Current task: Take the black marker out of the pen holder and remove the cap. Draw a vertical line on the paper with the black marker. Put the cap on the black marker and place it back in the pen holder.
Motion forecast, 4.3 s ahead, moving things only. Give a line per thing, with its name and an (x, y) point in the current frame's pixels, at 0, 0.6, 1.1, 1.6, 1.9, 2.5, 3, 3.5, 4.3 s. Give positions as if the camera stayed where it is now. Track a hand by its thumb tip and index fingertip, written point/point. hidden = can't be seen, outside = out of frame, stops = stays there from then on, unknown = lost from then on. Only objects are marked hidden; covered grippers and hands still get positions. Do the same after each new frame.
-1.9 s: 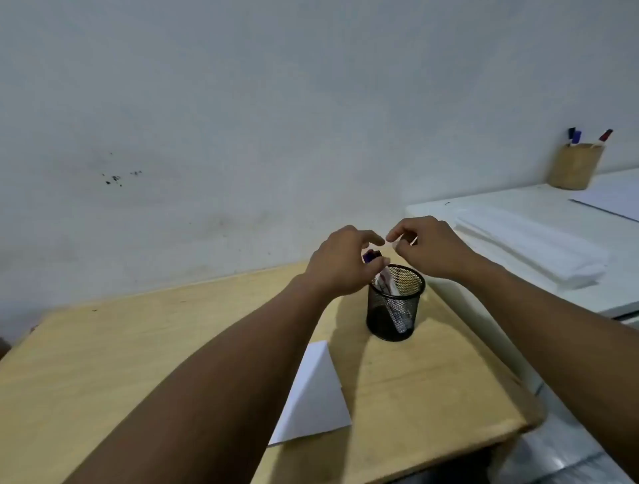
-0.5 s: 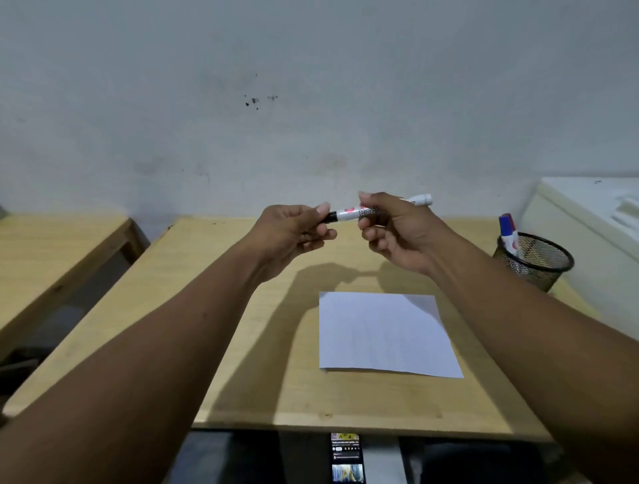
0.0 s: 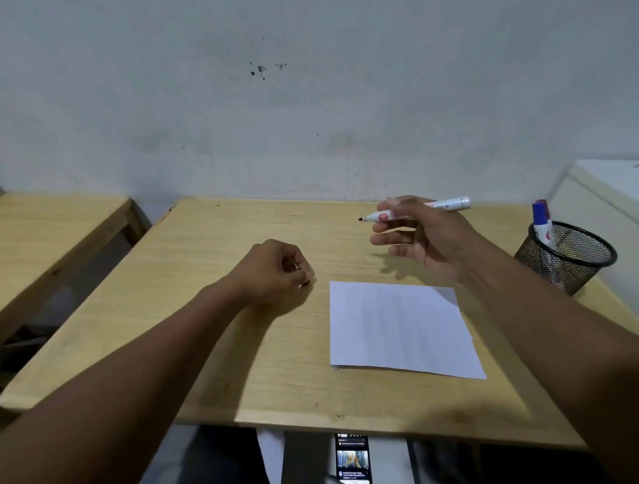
black marker: (415, 210) (395, 252) (377, 266) (396, 249) (433, 199) (495, 176) (517, 175) (557, 187) (555, 251)
black marker cap: (324, 241) (307, 282) (306, 282) (305, 277) (338, 251) (419, 188) (453, 175) (516, 159) (544, 209)
left hand: (306, 274)/(307, 279) (346, 315)/(327, 262) (344, 316)/(325, 269) (342, 303)/(324, 265) (312, 268)/(313, 268) (413, 188)/(418, 190) (451, 170)/(450, 181) (517, 155)/(510, 161) (541, 184)/(548, 190)
right hand: (385, 210)/(380, 210) (356, 251)/(359, 261) (337, 275)/(347, 282) (355, 248)/(361, 258) (397, 202)/(393, 201) (459, 173)/(455, 180) (483, 162)/(478, 173) (613, 193)/(614, 205) (588, 180)/(580, 186)

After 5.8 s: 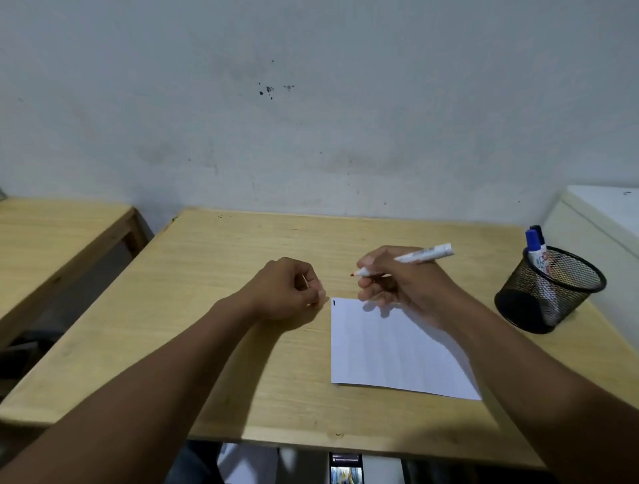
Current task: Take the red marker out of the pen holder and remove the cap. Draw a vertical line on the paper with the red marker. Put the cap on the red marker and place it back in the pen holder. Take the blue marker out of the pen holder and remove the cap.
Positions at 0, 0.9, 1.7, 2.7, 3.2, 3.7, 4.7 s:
red marker: (403, 260) (382, 292) (390, 281) (535, 186) (569, 199) hidden hidden
red marker cap: hidden (312, 296) (311, 296) (467, 192) (521, 182) hidden hidden
blue marker: (542, 277) (542, 277) (542, 277) (542, 277) (542, 277) (542, 277) (384, 197)
blue marker cap: (532, 239) (532, 239) (532, 239) (532, 239) (532, 239) (532, 239) (354, 187)
left hand: (319, 292)/(314, 295) (336, 325)/(325, 288) (333, 318)/(323, 290) (462, 193)/(460, 197) (514, 181)/(503, 188) (565, 216)/(540, 216) (350, 175)/(352, 198)
right hand: (365, 269)/(360, 270) (346, 291)/(348, 297) (352, 285)/(356, 290) (498, 181)/(493, 188) (604, 189)/(606, 209) (579, 226)/(582, 237) (392, 194)/(391, 193)

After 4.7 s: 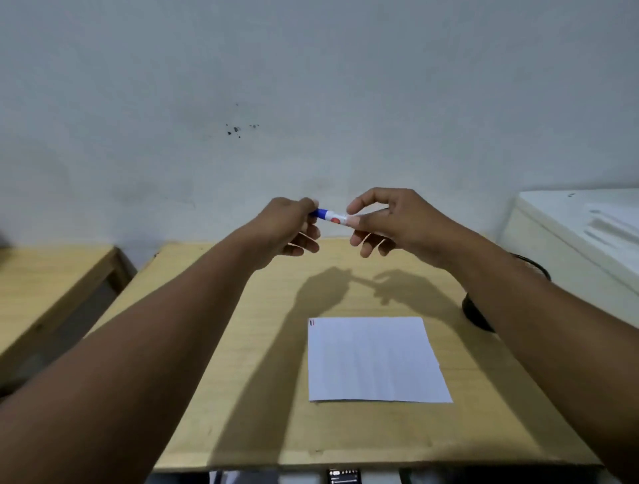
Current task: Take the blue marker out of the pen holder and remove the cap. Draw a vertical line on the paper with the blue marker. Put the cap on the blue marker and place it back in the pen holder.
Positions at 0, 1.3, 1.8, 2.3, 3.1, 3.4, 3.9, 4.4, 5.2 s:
blue marker: (346, 221) (367, 287) (363, 299) (361, 300) (381, 287) (398, 249) (432, 205) (440, 203) (507, 219)
blue marker cap: (318, 214) (292, 338) (296, 332) (296, 332) (296, 332) (295, 328) (319, 274) (381, 208) (469, 191)
left hand: (315, 203)/(319, 224) (296, 308)/(276, 324) (322, 343)/(297, 309) (323, 341)/(299, 311) (318, 347)/(299, 311) (304, 334)/(296, 316) (324, 281)/(311, 277) (378, 210)/(376, 215) (465, 192)/(461, 195)
right hand: (351, 219)/(352, 217) (336, 294)/(338, 296) (329, 303)/(336, 309) (330, 309)/(335, 310) (349, 290)/(349, 293) (363, 249)/(367, 252) (409, 201)/(408, 213) (441, 196)/(419, 202) (533, 224)/(523, 226)

